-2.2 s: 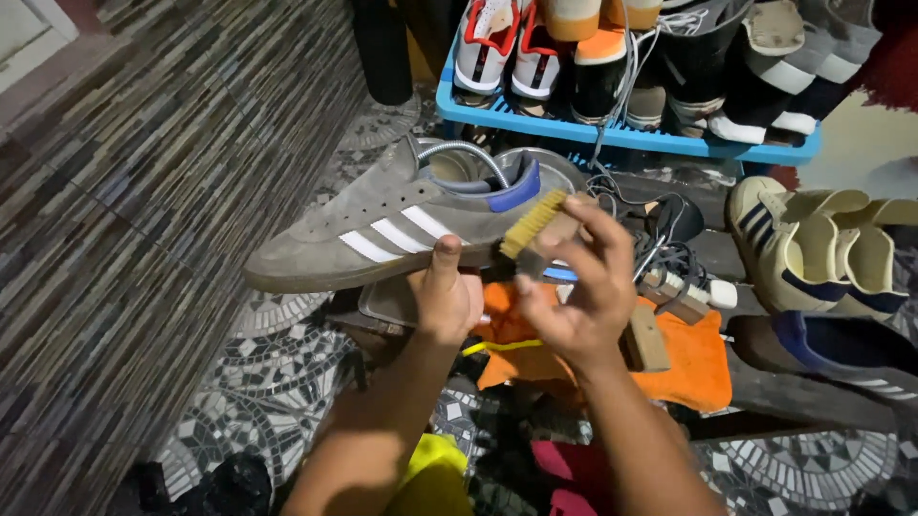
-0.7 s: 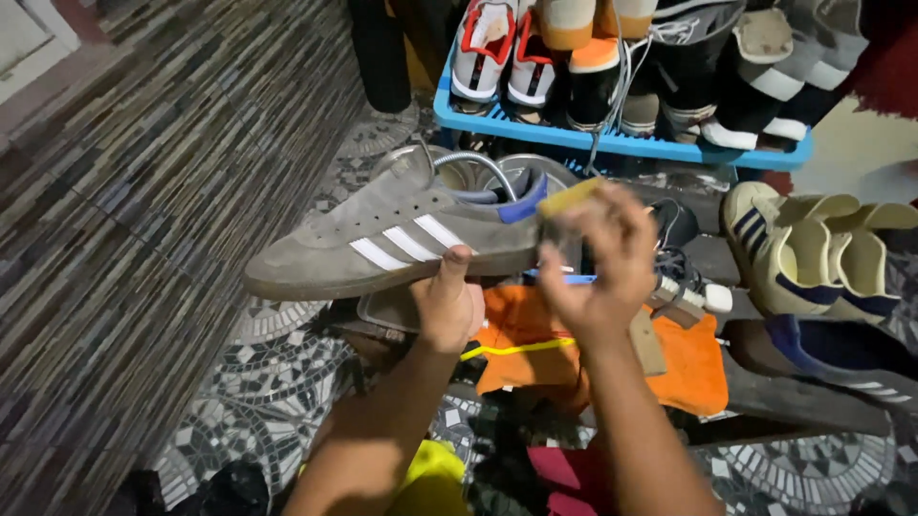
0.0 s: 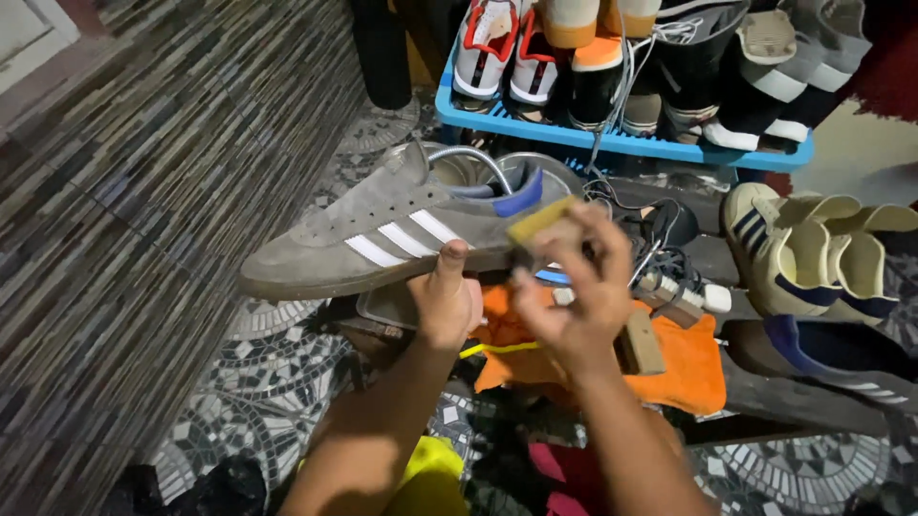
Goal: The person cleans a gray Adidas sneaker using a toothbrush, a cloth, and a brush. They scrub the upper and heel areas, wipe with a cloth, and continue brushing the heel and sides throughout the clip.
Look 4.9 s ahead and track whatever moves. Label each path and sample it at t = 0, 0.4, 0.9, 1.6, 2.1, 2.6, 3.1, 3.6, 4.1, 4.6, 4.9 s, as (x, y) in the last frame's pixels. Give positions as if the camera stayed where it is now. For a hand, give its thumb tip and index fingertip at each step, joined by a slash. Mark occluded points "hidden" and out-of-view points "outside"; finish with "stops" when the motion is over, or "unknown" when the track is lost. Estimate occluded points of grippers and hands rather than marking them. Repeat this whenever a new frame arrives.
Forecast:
wooden brush with yellow bristles: (545, 231) (524, 237) (563, 222) (594, 210) (576, 209) (553, 224) (575, 209) (564, 209) (553, 226) stops
left hand: (459, 238)/(452, 235) (461, 243)/(462, 260) (456, 241)/(451, 242) (455, 235)/(440, 228) (441, 228)/(446, 218) (438, 216)/(449, 202) (433, 225)/(449, 208) (433, 222)/(461, 206) (426, 220)/(453, 203) (425, 216)/(446, 200) (429, 217)/(442, 204)
right hand: (525, 257)/(546, 238) (507, 268)/(528, 245) (533, 249)/(558, 229) (570, 227)/(595, 204) (554, 240)/(578, 208) (541, 263)/(564, 228) (561, 237)/(581, 206) (550, 250)/(576, 215) (540, 255)/(562, 223) (538, 250)/(560, 220) (535, 254)/(555, 221)

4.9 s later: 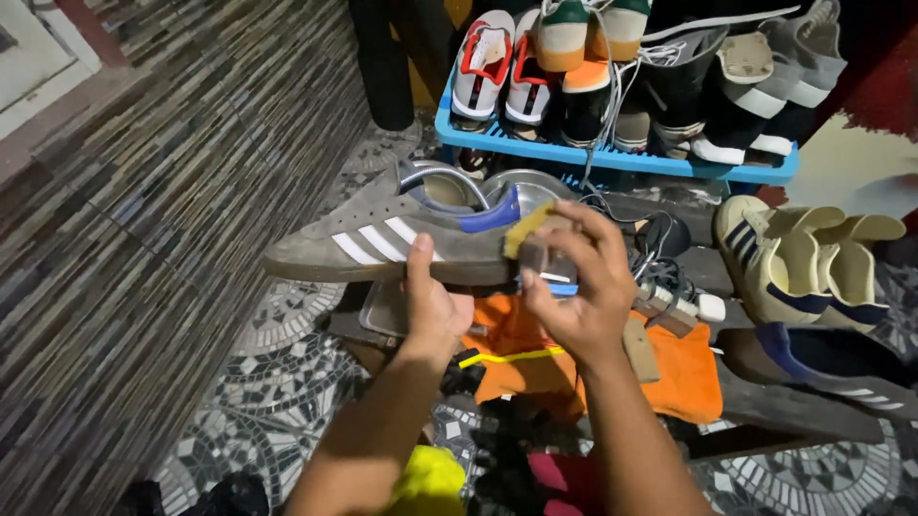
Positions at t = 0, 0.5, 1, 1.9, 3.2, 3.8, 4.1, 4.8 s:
gray suede sneaker with white stripes: (394, 235) (398, 237) (398, 233) (379, 257) (382, 261) (381, 255) (390, 239) (411, 231)
wooden brush with yellow bristles: (536, 236) (553, 238) (542, 244) (538, 238) (528, 244) (532, 248) (579, 223) (552, 243)
left hand: (427, 231)/(441, 218) (416, 236)/(438, 218) (416, 237)/(444, 218) (452, 262)/(441, 268) (459, 252)/(452, 260) (460, 246)/(446, 246) (433, 236)/(442, 232) (433, 233)/(465, 221)
right hand: (527, 264)/(544, 233) (545, 253)/(559, 225) (540, 270)/(557, 233) (516, 265)/(534, 241) (520, 268)/(535, 238) (529, 265)/(541, 233) (567, 240)/(584, 206) (549, 260)/(559, 223)

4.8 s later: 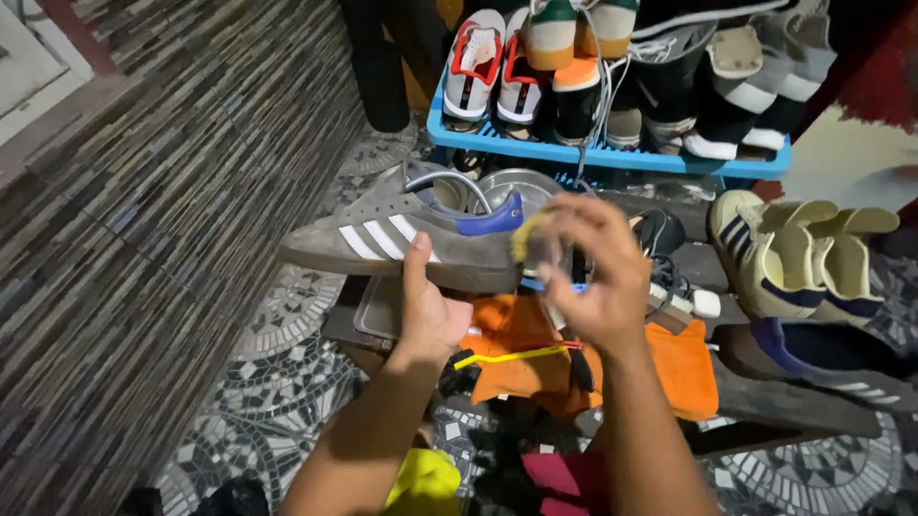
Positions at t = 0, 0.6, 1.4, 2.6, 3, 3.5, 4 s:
gray suede sneaker with white stripes: (402, 234) (411, 233) (413, 237) (386, 234) (382, 233) (385, 236) (397, 238)
wooden brush with yellow bristles: (538, 242) (565, 221) (535, 240) (513, 283) (485, 301) (501, 312) (501, 312)
crimson cloth: (562, 482) (562, 482) (562, 482) (562, 482) (562, 482) (562, 482) (594, 515)
left hand: (422, 235)/(455, 222) (416, 236)/(447, 224) (425, 236)/(457, 226) (391, 233)/(419, 213) (404, 242)/(424, 223) (414, 251)/(421, 230) (428, 254)/(436, 232)
right hand: (537, 259)/(546, 222) (558, 233)/(572, 200) (526, 269)/(548, 235) (507, 284)/(511, 258) (500, 312)/(501, 299) outside/(574, 426) (601, 480)/(601, 472)

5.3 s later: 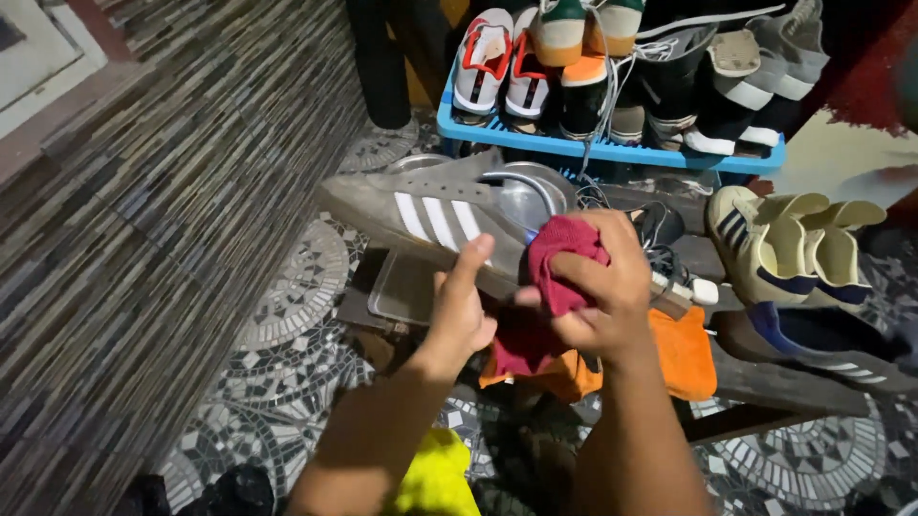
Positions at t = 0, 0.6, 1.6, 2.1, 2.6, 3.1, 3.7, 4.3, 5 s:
gray suede sneaker with white stripes: (438, 219) (455, 217) (394, 225) (398, 237) (393, 232) (384, 250) (399, 257) (392, 242) (391, 255)
crimson cloth: (552, 284) (585, 300) (556, 291) (537, 266) (597, 255) (526, 271) (552, 265) (552, 270) (527, 277)
left hand: (505, 228)/(475, 251) (531, 272)/(493, 261) (480, 242)/(442, 255) (486, 252)/(468, 255) (483, 250)/(464, 253) (477, 261)/(471, 275) (487, 247)/(451, 233) (485, 265)/(474, 266) (483, 248)/(444, 237)
right hand: (519, 298)/(548, 271) (609, 217)/(608, 233) (565, 260)/(566, 247) (538, 255)/(526, 251) (594, 232)/(646, 193) (523, 270)/(512, 269) (557, 246)/(553, 236) (558, 255)/(549, 237) (530, 278)/(521, 260)

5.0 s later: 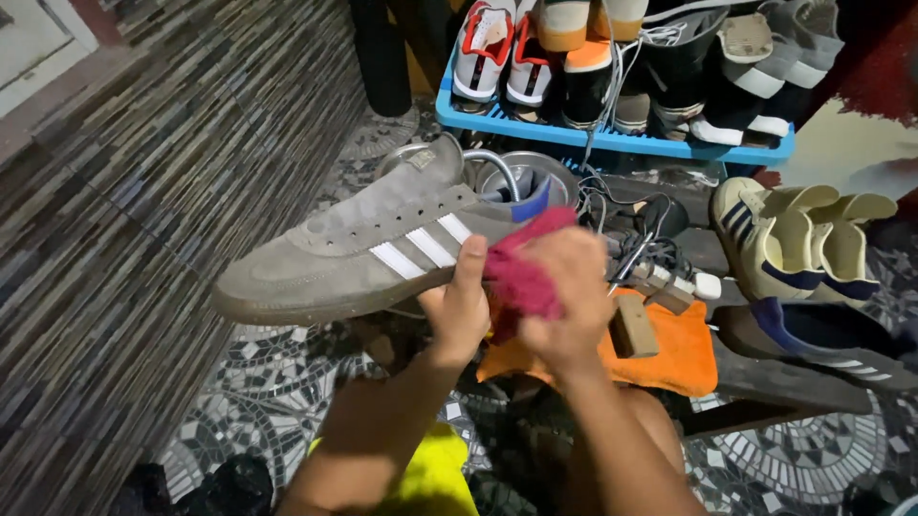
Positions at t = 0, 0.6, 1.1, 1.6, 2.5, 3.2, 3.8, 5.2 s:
gray suede sneaker with white stripes: (387, 245) (382, 235) (385, 228) (349, 221) (381, 258) (368, 255) (397, 257) (385, 248)
crimson cloth: (526, 271) (605, 285) (543, 283) (605, 256) (570, 239) (523, 280) (577, 242) (546, 279)
left hand: (482, 239)/(442, 227) (468, 239)/(442, 231) (468, 243)/(480, 290) (447, 236)/(454, 265) (480, 259)/(474, 272) (471, 232)/(473, 273) (494, 256)/(469, 252) (482, 264)/(467, 264)
right hand: (529, 272)/(520, 253) (624, 257)/(634, 225) (537, 304)/(541, 230) (611, 257)/(621, 242) (545, 260)/(572, 222) (522, 294)/(532, 276) (548, 263)/(568, 250) (537, 274)/(530, 267)

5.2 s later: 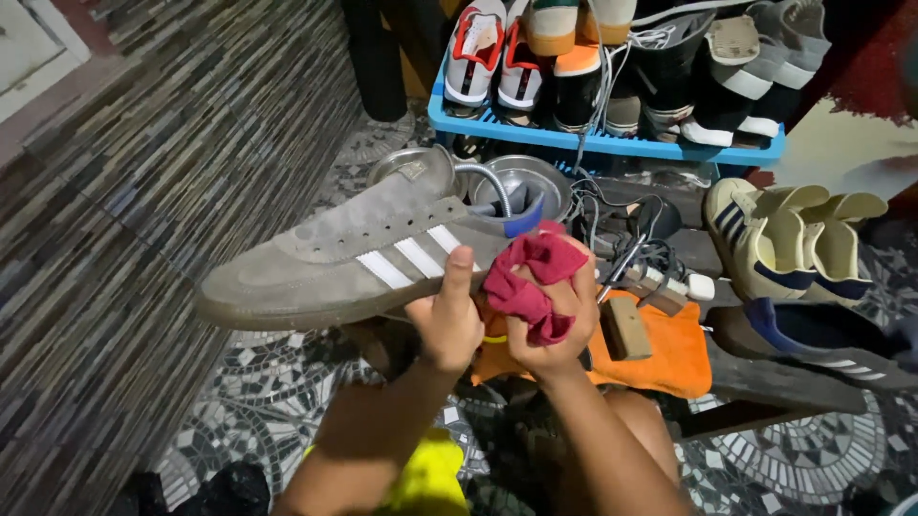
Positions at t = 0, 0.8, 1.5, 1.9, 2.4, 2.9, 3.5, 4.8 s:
gray suede sneaker with white stripes: (376, 252) (393, 258) (395, 257) (404, 274) (405, 285) (408, 261) (403, 251) (434, 238)
crimson cloth: (532, 282) (583, 246) (589, 254) (572, 259) (577, 267) (593, 260) (590, 255) (618, 240)
left hand: (472, 267)/(458, 268) (486, 274)/(468, 265) (484, 270)/(464, 260) (498, 292)/(486, 296) (507, 293)/(499, 314) (508, 261)/(486, 253) (487, 278)/(467, 263) (485, 259)/(472, 255)
right hand: (524, 277)/(516, 270) (550, 256)/(550, 256) (565, 258)/(579, 259) (546, 261)/(555, 267) (529, 272)/(545, 272) (574, 242)/(582, 268) (540, 250)/(567, 245) (608, 243)/(623, 233)

